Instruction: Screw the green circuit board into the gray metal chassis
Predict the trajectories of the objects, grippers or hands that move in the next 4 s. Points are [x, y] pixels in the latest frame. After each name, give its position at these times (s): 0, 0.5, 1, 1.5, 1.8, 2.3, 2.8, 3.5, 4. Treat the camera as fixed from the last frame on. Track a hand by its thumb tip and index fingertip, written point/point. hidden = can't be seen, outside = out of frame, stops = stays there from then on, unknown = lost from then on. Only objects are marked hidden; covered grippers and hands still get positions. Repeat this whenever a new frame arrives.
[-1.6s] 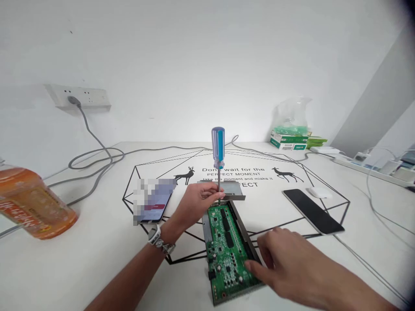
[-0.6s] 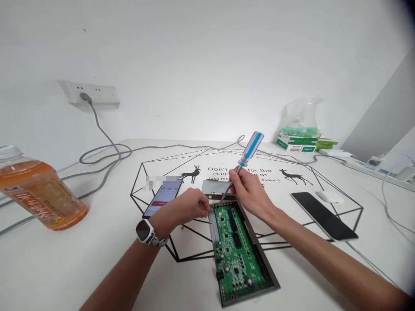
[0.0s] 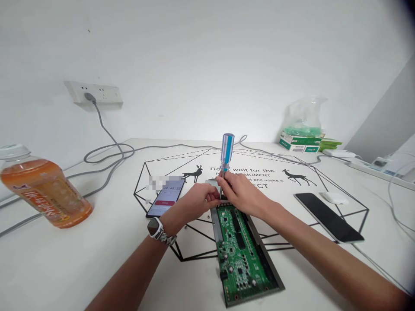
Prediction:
blue-handled screwdriver: [225, 166] [222, 167] [223, 167] [221, 168] [223, 169] [216, 163] [213, 164] [215, 165] [217, 166]
left hand: [224, 201]/[219, 204] [224, 198]/[223, 205] [226, 197]/[224, 202] [225, 196]/[225, 201] [226, 196]/[223, 200] [226, 192]/[225, 196] stops
right hand: [218, 179]/[221, 188] [211, 165]/[234, 179] [216, 169]/[225, 182] [217, 170]/[217, 176] [242, 226]/[261, 227] [274, 270]/[291, 280] [272, 268]/[288, 284] [278, 276]/[296, 285] [277, 272]/[296, 289]

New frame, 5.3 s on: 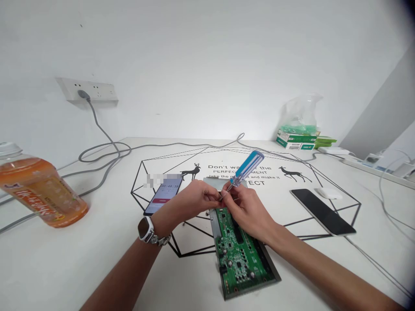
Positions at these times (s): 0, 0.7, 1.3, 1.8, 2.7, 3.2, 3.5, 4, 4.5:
blue-handled screwdriver: [238, 177] [277, 178] [280, 178] [280, 175] [246, 164] [260, 160] [259, 160] [249, 164] [244, 163]
left hand: [225, 204]/[216, 213] [226, 213]/[224, 207] [227, 208]/[224, 211] [227, 208]/[227, 210] [236, 198]/[236, 199] [235, 204]/[232, 206] [238, 203]/[234, 206] [240, 200]/[237, 202] [245, 195]/[240, 195]
right hand: [224, 193]/[222, 199] [264, 180]/[259, 188] [267, 179]/[261, 188] [267, 178]/[261, 187] [241, 172]/[245, 183] [251, 167]/[254, 183] [250, 167]/[253, 182] [242, 173]/[251, 186] [236, 174]/[250, 186]

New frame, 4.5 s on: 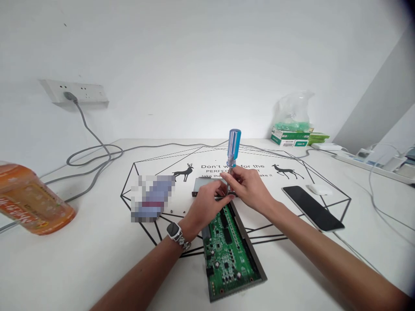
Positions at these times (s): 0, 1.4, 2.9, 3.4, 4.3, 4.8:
left hand: [233, 195]/[228, 195] [230, 193]/[234, 193] [231, 191]/[233, 196] [233, 194]/[235, 194] [229, 194]/[234, 195] [220, 202]/[221, 199]
right hand: [223, 174]/[237, 185] [229, 180]/[224, 184] [226, 183]/[222, 182] [227, 179]/[226, 182] [224, 168]/[230, 169] [224, 166]/[240, 174]

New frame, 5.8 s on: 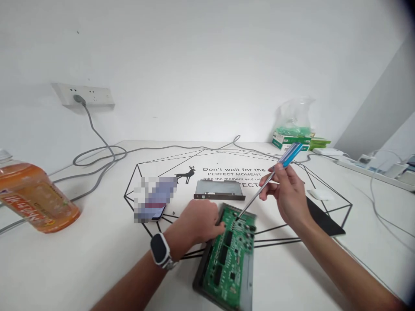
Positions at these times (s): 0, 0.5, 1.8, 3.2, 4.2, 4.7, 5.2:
blue-handled screwdriver: [272, 175] [259, 184] [270, 182] [274, 186] [277, 188] [272, 187] [223, 163]
left hand: [226, 225]/[209, 231] [185, 212]/[182, 212] [209, 214]/[216, 210] [220, 213]/[224, 211] [219, 214]/[217, 218] [217, 214]/[216, 219] [217, 203]/[213, 207]
right hand: [278, 165]/[274, 172] [266, 176]/[260, 183] [260, 179]/[268, 180] [265, 180]/[270, 183] [265, 183]/[271, 186] [258, 185]/[263, 187] [215, 163]/[219, 165]

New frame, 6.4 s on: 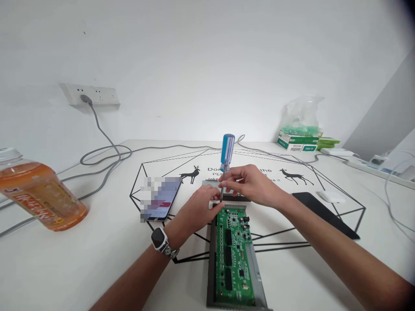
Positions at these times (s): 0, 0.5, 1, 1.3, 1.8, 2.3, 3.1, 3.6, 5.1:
left hand: [224, 202]/[220, 203] [227, 196]/[226, 194] [230, 197]/[227, 191] [228, 196]/[226, 194] [231, 197]/[227, 192] [226, 196]/[232, 199] [216, 214]/[213, 217] [218, 214]/[213, 217] [227, 196]/[230, 197]

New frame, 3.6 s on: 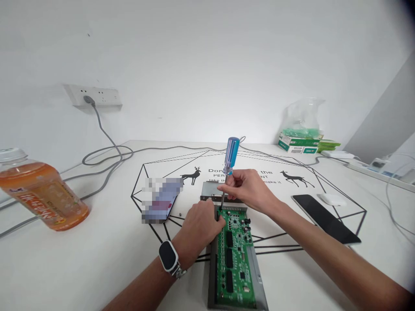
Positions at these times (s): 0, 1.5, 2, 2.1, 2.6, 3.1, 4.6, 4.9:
blue-handled screwdriver: [228, 171] [227, 172] [227, 172] [227, 172] [228, 172] [233, 168] [291, 187] [293, 187]
left hand: [219, 216]/[214, 219] [228, 198]/[231, 199] [226, 198]/[235, 202] [226, 198]/[234, 203] [225, 206]/[230, 201] [221, 219]/[224, 205] [231, 210]/[230, 213] [232, 210]/[231, 214]
right hand: [219, 188]/[230, 192] [220, 189]/[222, 189] [225, 181]/[223, 180] [226, 179]/[227, 181] [223, 174]/[236, 181] [228, 169]/[233, 171] [283, 180]/[294, 184] [283, 180]/[295, 183]

